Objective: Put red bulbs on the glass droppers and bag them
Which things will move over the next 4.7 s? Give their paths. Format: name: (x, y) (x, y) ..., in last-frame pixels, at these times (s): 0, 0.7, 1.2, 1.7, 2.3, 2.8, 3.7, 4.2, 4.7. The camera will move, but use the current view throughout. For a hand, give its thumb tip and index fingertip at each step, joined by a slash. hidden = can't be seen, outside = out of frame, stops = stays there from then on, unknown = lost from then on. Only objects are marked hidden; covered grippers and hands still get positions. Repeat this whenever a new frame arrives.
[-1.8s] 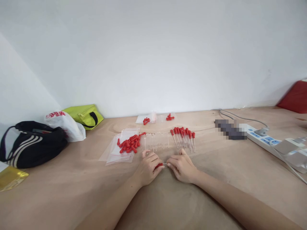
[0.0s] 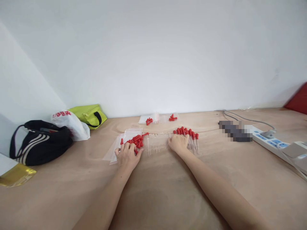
red rubber bulb: (136, 150) (160, 159) (163, 162) (164, 165) (163, 167) (165, 167) (164, 146) (181, 135) hidden
glass dropper tube: (170, 141) (177, 157) (171, 161) (171, 164) (169, 166) (168, 167) (172, 151) hidden hidden
left hand: (141, 149)/(135, 151) (160, 160)/(162, 160) (165, 162)/(165, 165) (166, 165)/(166, 169) (167, 167)/(167, 170) (168, 167)/(166, 170) (160, 159)/(157, 146) (159, 160)/(160, 152) (146, 148)/(144, 147)
right hand: (171, 138)/(174, 142) (180, 159)/(175, 156) (176, 163)/(169, 160) (178, 162)/(171, 164) (174, 165)/(171, 169) (171, 165)/(171, 169) (176, 153)/(175, 154) (179, 138)/(180, 138) (172, 139)/(173, 143)

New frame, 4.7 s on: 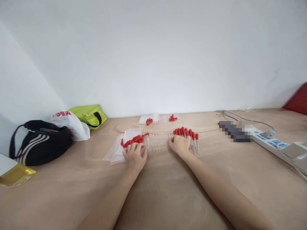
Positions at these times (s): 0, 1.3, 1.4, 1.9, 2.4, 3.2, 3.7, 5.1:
glass dropper tube: (170, 141) (175, 156) (174, 157) (171, 159) (170, 160) (170, 165) (170, 164) hidden
left hand: (146, 148)/(144, 147) (161, 164)/(162, 158) (162, 163)/(163, 160) (162, 160)/(163, 161) (162, 160)/(163, 162) (165, 165)/(165, 167) (166, 165)/(165, 167) (141, 145)/(143, 143)
right hand: (172, 140)/(174, 143) (182, 159)/(178, 159) (181, 160)/(177, 161) (179, 161)/(175, 163) (178, 161)/(175, 163) (177, 163)/(175, 167) (173, 163)/(174, 168) (171, 139)/(172, 140)

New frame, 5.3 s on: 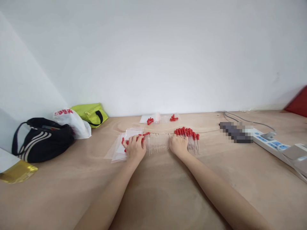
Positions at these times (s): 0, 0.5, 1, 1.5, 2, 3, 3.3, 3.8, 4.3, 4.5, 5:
red rubber bulb: (147, 134) (154, 143) (164, 156) (163, 159) (164, 160) (165, 165) (164, 162) (163, 162) (163, 160) (163, 160) (174, 132)
glass dropper tube: (169, 141) (180, 145) (176, 155) (172, 158) (170, 160) (169, 164) (170, 161) (170, 161) (169, 160) (168, 160) (176, 139)
left hand: (144, 141)/(144, 139) (148, 132)/(149, 134) (161, 158)/(165, 158) (163, 160)/(165, 155) (164, 160)/(167, 161) (167, 166)/(167, 168) (167, 162)/(166, 164) (166, 163)/(166, 165) (165, 160)/(165, 163) (163, 159)/(166, 162) (158, 156)/(159, 152)
right hand: (174, 140)/(174, 141) (187, 153)/(182, 146) (180, 156)/(180, 159) (177, 159)/(175, 161) (176, 159)/(170, 160) (173, 163)/(171, 168) (173, 161)/(171, 163) (175, 160)/(176, 166) (173, 158)/(172, 163) (172, 161)/(171, 163) (177, 139)/(177, 139)

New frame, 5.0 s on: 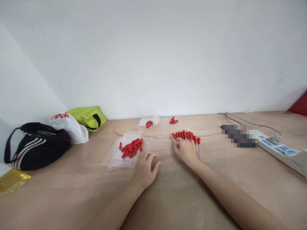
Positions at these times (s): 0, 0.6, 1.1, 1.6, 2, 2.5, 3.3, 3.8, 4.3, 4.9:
red rubber bulb: hidden hidden hidden (140, 138) (163, 163) (162, 162) (162, 167) (161, 171) (161, 168) (186, 136)
glass dropper tube: hidden hidden (169, 143) (178, 155) (172, 158) (171, 162) (170, 166) (170, 169) (169, 167) hidden
left hand: (157, 162)/(158, 158) (159, 164)/(159, 165) (141, 146)/(140, 146) (143, 140)/(142, 141) (164, 169)/(164, 172) (159, 164)/(165, 162) (165, 168)/(166, 171) (166, 171)/(167, 173) (166, 170)/(167, 172) (163, 166)/(165, 162)
right hand: (177, 144)/(177, 144) (167, 143)/(170, 146) (171, 145)/(173, 146) (181, 155)/(183, 159) (177, 162)/(174, 161) (177, 163)/(174, 163) (177, 165)/(171, 166) (175, 168)/(174, 172) (173, 167)/(171, 170) (185, 140)/(185, 137)

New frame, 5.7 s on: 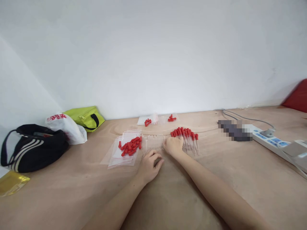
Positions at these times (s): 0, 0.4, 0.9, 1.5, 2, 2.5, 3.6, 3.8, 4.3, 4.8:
red rubber bulb: (120, 144) (118, 144) (134, 148) (164, 157) (164, 160) (165, 162) hidden hidden hidden hidden
glass dropper tube: hidden (165, 142) (176, 150) (172, 157) (171, 160) (171, 161) (182, 142) hidden hidden hidden
left hand: (163, 162)/(165, 162) (123, 141)/(120, 142) (136, 140)/(134, 141) (163, 158)/(168, 158) (165, 161)/(168, 161) (166, 162)/(168, 164) (161, 160)/(161, 152) (162, 162)/(162, 162) (160, 159)/(160, 160) (140, 146)/(138, 148)
right hand: (167, 141)/(168, 145) (168, 144)/(169, 146) (179, 154)/(177, 154) (178, 160)/(173, 159) (179, 159)/(171, 159) (180, 161)/(174, 162) (180, 143)/(180, 145) (177, 136)/(178, 136) (167, 139)/(168, 141) (163, 140)/(166, 143)

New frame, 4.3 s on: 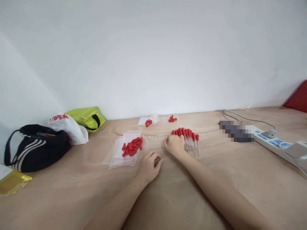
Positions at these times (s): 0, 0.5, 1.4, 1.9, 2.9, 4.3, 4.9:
glass dropper tube: hidden (162, 140) (176, 161) (175, 161) (173, 165) hidden hidden
left hand: (161, 159)/(160, 160) (141, 146)/(138, 148) (168, 162)/(170, 163) (167, 161)/(168, 163) (169, 167)/(170, 169) (158, 153)/(157, 154) (138, 146)/(137, 148)
right hand: (167, 140)/(169, 142) (164, 140)/(166, 144) (182, 162)/(178, 162) (182, 163)/(176, 163) (179, 164)/(176, 168) (170, 139)/(171, 140) (169, 143)/(168, 141)

